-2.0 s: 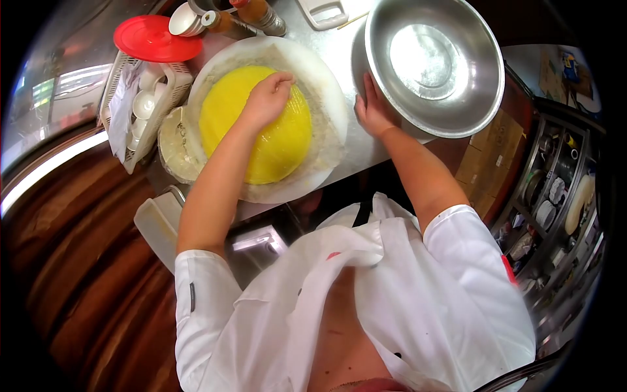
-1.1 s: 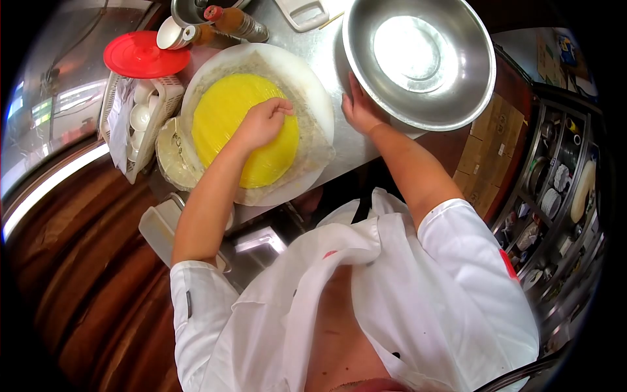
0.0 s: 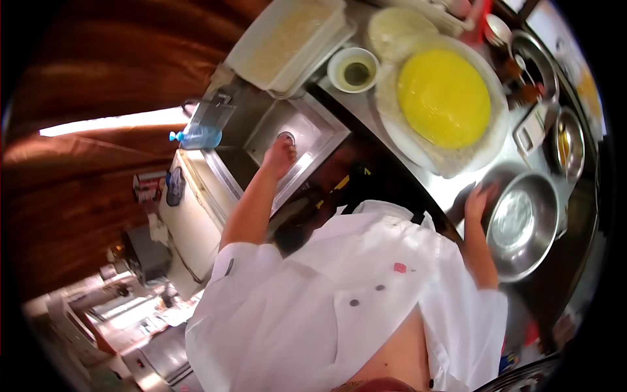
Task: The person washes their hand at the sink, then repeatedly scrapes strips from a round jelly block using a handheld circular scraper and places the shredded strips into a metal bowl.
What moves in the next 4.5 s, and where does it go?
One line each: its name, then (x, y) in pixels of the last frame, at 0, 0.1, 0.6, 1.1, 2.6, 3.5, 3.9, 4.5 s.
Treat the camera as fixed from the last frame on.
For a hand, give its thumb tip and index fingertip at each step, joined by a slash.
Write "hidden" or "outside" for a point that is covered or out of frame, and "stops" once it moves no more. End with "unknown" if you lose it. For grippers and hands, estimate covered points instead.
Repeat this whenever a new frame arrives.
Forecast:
metal faucet handle: hidden (219, 100) (220, 99) (236, 102) (236, 102) (219, 93) (223, 99) (223, 99)
left hand: (285, 134)/(285, 145) (258, 143)/(259, 153) (215, 93)/(226, 102) (253, 121)/(264, 127) (253, 131)/(257, 133) (211, 97)/(214, 89) (273, 173)/(274, 169) (281, 139)/(283, 133)
right hand: (479, 184)/(494, 182) (472, 193)/(486, 191) (425, 224)/(435, 222) (416, 227)/(424, 227) (406, 220)/(411, 226) (402, 210)/(409, 214) (400, 206)/(408, 206) (434, 227)/(435, 227)

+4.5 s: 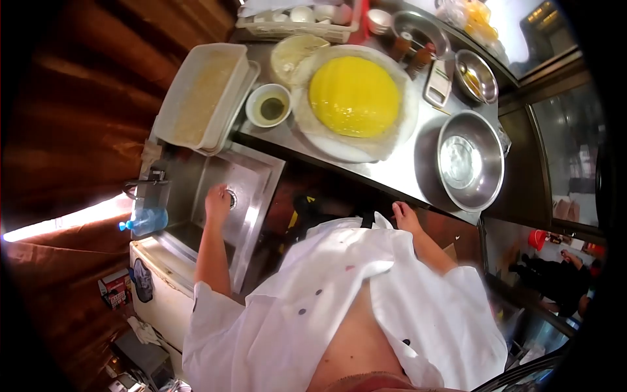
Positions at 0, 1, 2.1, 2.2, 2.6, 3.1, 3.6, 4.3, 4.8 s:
round perforated metal scraper: (271, 109) (271, 99) (343, 45) (346, 46) (345, 61) (340, 92) (341, 121) (386, 161) (424, 184)
bunch of yellow jelly strips: hidden hidden hidden hidden hidden hidden (337, 86) (336, 97) (331, 100)
left hand: (226, 192)/(225, 187) (260, 104)/(261, 101) (336, 48)/(334, 46) (340, 48)/(337, 47) (336, 63)/(336, 59) (327, 93)/(328, 85) (327, 123)/(328, 114) (355, 85)/(354, 75) (352, 90)/(350, 89)
right hand: (394, 205)/(395, 205) (391, 155)/(392, 153) (339, 46)/(340, 46) (344, 45)/(344, 47) (342, 63)/(344, 69) (334, 96)/(336, 100) (334, 131)/(337, 134) (384, 168)/(383, 171) (423, 190)/(420, 192)

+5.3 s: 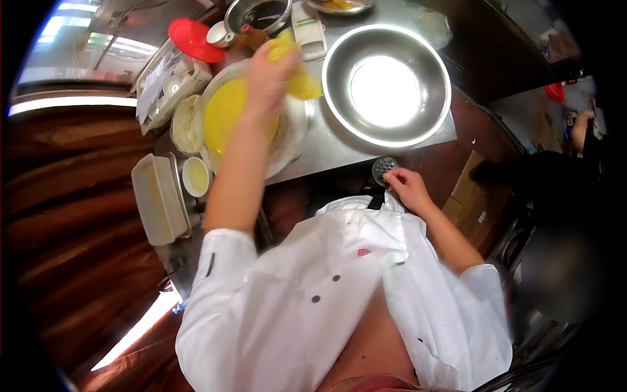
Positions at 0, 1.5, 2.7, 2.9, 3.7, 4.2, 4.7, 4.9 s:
round perforated metal scraper: (385, 170) (405, 169) (203, 96) (207, 99) (210, 134) (224, 158) (246, 170) (265, 159)
large stainless steel bowl: (386, 86) (381, 86) (350, 79) stops
bunch of yellow jelly strips: (296, 71) (381, 78) stops
left hand: (299, 51)/(294, 47) (338, 110)/(341, 109) (199, 103)/(199, 99) (202, 105)/(202, 102) (205, 144)/(202, 139) (222, 170)/(218, 166) (212, 115)/(202, 107) (217, 117)/(211, 107)
right hand: (387, 177)/(386, 178) (410, 172)/(407, 174) (197, 101)/(204, 101) (200, 104)/(207, 104) (203, 141)/(211, 141) (220, 169)/(228, 168) (245, 176)/(251, 174) (266, 166)/(270, 167)

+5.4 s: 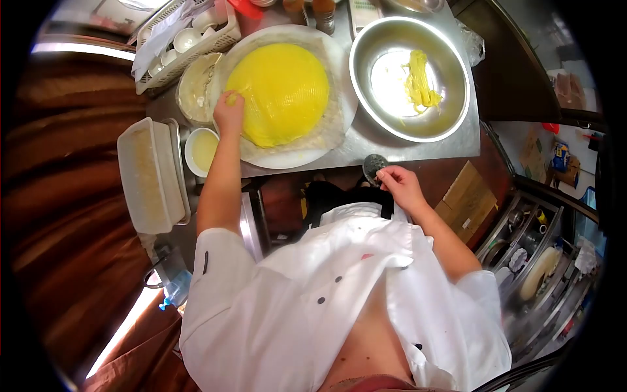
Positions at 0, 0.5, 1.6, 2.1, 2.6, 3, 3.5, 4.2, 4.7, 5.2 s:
round perforated metal scraper: (375, 168) (413, 166) (360, 167) (375, 173) (377, 163) (376, 169) (318, 146) (220, 77) (222, 96) (231, 115)
bunch of yellow jelly strips: (236, 101) hidden (422, 103) stops
left hand: (237, 96)/(235, 93) (276, 83)/(280, 76) (277, 131)/(279, 123) (369, 88)/(370, 72) (254, 113)/(256, 106) (349, 49)/(352, 34) (290, 113)/(285, 102) (213, 87)/(213, 77) (214, 108)/(215, 100) (220, 128)/(220, 120)
right hand: (380, 174)/(378, 176) (418, 171)/(414, 174) (366, 171)/(364, 174) (382, 177)/(379, 179) (382, 168)/(379, 172) (382, 175)/(380, 177) (322, 154)/(322, 155) (212, 83)/(218, 84) (213, 105)/(218, 106) (223, 126)/(228, 127)

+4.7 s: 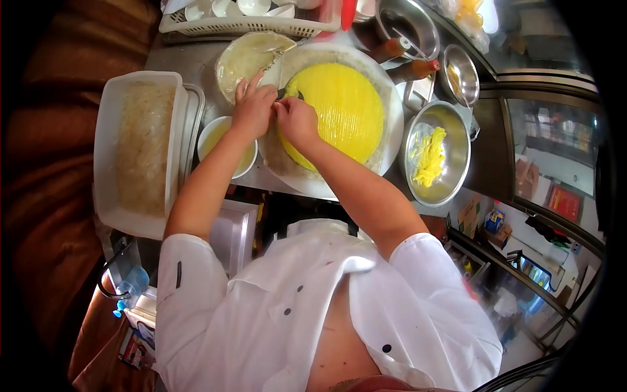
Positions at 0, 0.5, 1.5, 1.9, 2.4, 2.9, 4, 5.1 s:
round perforated metal scraper: (290, 98) (293, 125) (312, 163) (331, 183) (390, 205) (406, 218) (408, 229) (395, 232)
bunch of yellow jelly strips: hidden hidden (293, 127) (293, 127) (295, 121) (271, 125) (430, 169) (430, 169)
left hand: (270, 104)/(275, 96) (272, 132)/(275, 124) (295, 174)/(294, 165) (294, 138)/(285, 121) (308, 113)/(307, 100) (281, 111)/(284, 108) (308, 117)/(303, 101) (282, 126)/(281, 118)
right hand: (278, 104)/(280, 107) (280, 134)/(282, 136) (306, 180)/(309, 179) (330, 197)/(329, 194) (391, 213)/(388, 212) (407, 226)/(403, 223) (410, 235)/(408, 234) (396, 238)/(393, 238)

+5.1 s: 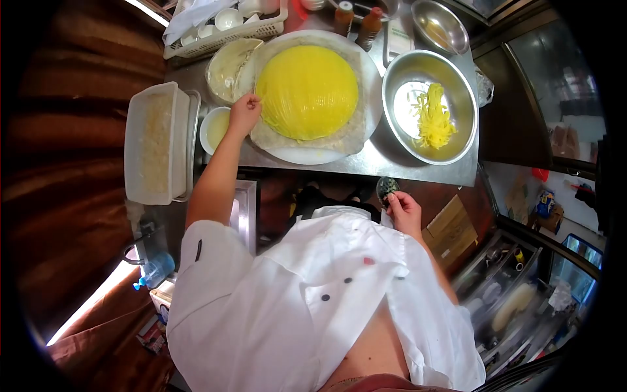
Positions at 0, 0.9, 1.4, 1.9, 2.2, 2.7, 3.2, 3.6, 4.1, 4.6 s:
round perforated metal scraper: (387, 190) (402, 192) (414, 199) (392, 185) (317, 157) (224, 129) (221, 142) (226, 119) (270, 57) (269, 93)
left hand: (259, 105)/(258, 99) (280, 131)/(274, 131) (430, 98)/(431, 86) (228, 130)/(228, 126) (229, 137)/(229, 134) (207, 135)/(209, 129) (199, 142)/(199, 136) (220, 119)/(218, 119) (262, 66)/(262, 56) (261, 99)/(259, 89)
right hand: (390, 197)/(388, 198) (405, 198)/(402, 198) (416, 205)/(413, 204) (393, 192)/(391, 192) (321, 167)/(323, 166) (225, 139)/(228, 138) (215, 133)/(221, 138) (220, 109)/(223, 114) (261, 61)/(267, 65) (262, 95)/(270, 96)

